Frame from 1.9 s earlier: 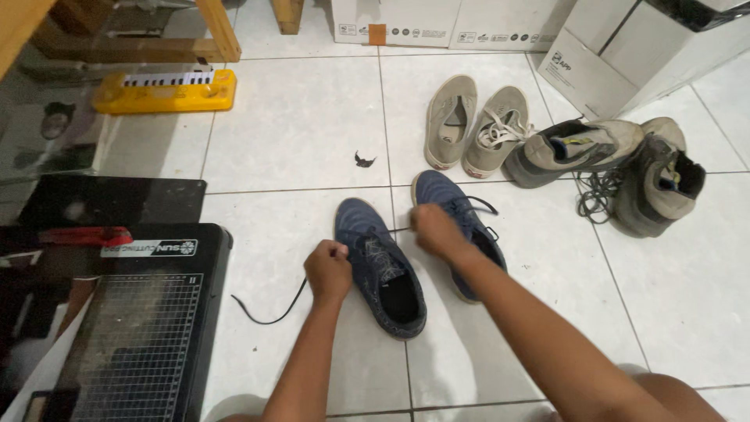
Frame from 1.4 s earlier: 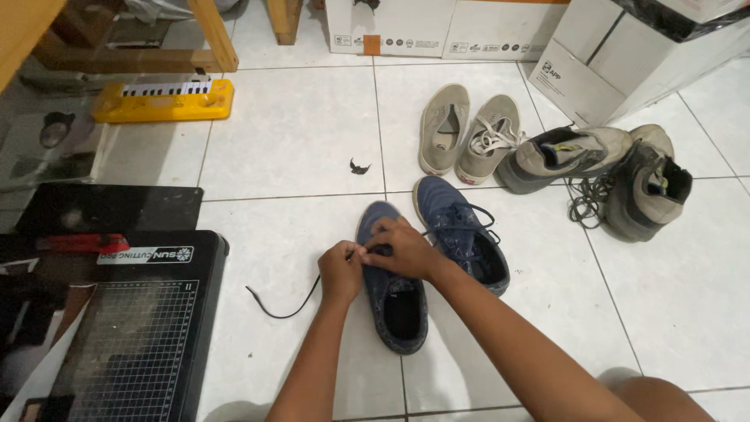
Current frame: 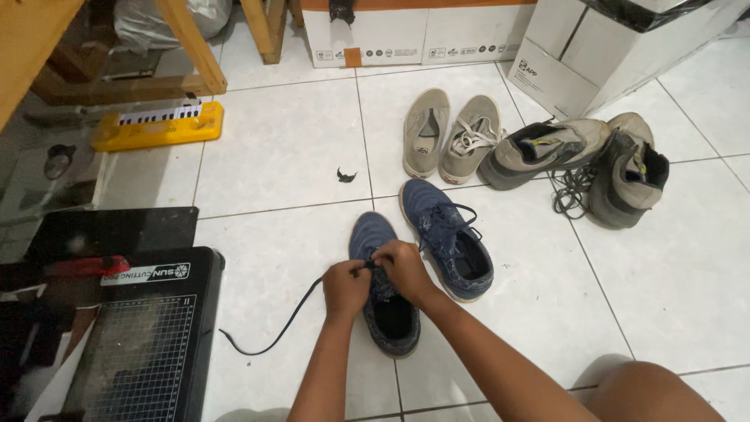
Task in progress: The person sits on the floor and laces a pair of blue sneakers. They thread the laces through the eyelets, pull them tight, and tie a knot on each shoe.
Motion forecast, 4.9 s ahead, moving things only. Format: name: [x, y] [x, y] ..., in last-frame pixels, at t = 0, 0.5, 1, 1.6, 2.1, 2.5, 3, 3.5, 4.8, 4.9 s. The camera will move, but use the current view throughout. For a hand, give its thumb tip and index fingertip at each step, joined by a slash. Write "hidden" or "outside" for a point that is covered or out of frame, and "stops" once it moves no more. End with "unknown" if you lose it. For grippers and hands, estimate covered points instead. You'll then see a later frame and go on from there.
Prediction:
dark navy shoelace: [357, 267] [358, 267] [358, 268] [360, 266] [329, 254] [280, 249] [303, 287] [332, 285] [328, 258] [279, 291]
left hand: [363, 267]/[363, 261] [359, 271]/[358, 262] [357, 274]/[357, 262] [361, 266]/[362, 265] [201, 229]/[192, 230] [13, 183]/[21, 181] [364, 270]/[357, 262] [331, 304]/[328, 298] [273, 183]/[288, 174] [326, 209]/[334, 197]
right hand: [381, 260]/[374, 255] [375, 263]/[375, 261] [375, 265]/[373, 264] [375, 266]/[364, 256] [370, 279]/[373, 267] [374, 290]/[373, 270] [370, 275]/[368, 267] [361, 267]/[361, 264] [385, 282]/[376, 245] [391, 290]/[388, 254]

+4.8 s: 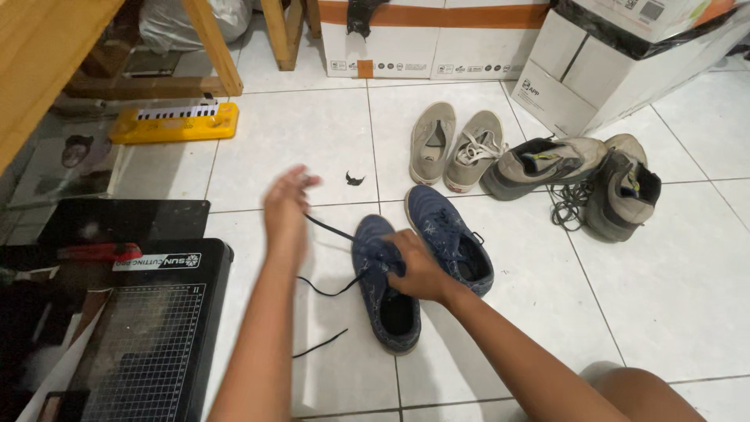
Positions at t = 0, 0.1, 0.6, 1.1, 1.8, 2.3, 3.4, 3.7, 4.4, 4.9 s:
blue sneaker: [386, 284] [387, 283] [390, 280] [389, 282] [398, 275] [389, 277] stops
dark navy shoelace: [340, 249] [292, 278] [293, 273] [301, 274] [311, 271] [308, 272] [314, 277] [336, 288] [326, 281] [324, 282]
left hand: [293, 175]/[306, 167] [340, 202]/[348, 191] [355, 239]/[356, 231] [384, 261]/[381, 255] [402, 255]/[384, 249] [390, 259]/[370, 260] [401, 271]/[375, 254] [404, 269]/[369, 254] [405, 286]/[374, 256] [374, 278]/[369, 270]
right hand: [392, 275]/[385, 240] [397, 283]/[395, 249] [406, 281]/[383, 272] [398, 258]/[397, 253] [414, 254]/[410, 253] [406, 252]/[400, 257] [435, 209]/[429, 215] [459, 161]/[457, 163] [411, 233]/[408, 222] [398, 264]/[381, 253]

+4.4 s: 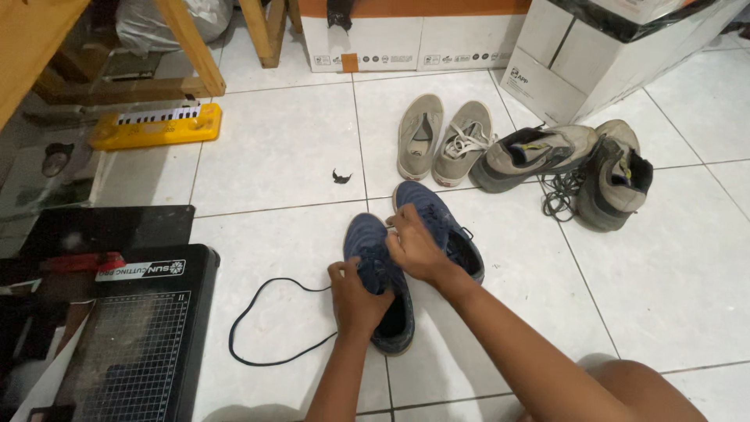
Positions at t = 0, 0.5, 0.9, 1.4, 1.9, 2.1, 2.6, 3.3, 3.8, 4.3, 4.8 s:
dark navy shoelace: [307, 288] [307, 289] [304, 285] [301, 283] [300, 283] [308, 263] [308, 284] [301, 241] [289, 279] [303, 292] [318, 284]
left hand: [389, 290]/[357, 260] [358, 283]/[354, 275] [353, 285]/[347, 278] [361, 279]/[355, 276] [338, 264]/[339, 269] [252, 232]/[248, 232] [293, 278]/[300, 282] [210, 200]/[232, 200] [213, 153]/[223, 158] [378, 269]/[367, 272] [392, 251]/[397, 238]
right hand: [392, 235]/[389, 224] [381, 268]/[363, 257] [367, 275]/[367, 276] [370, 276]/[370, 276] [374, 290]/[359, 268] [377, 294]/[362, 270] [349, 271]/[348, 269] [363, 259]/[360, 262] [380, 272]/[373, 245] [393, 266]/[397, 255] [400, 273]/[398, 246]

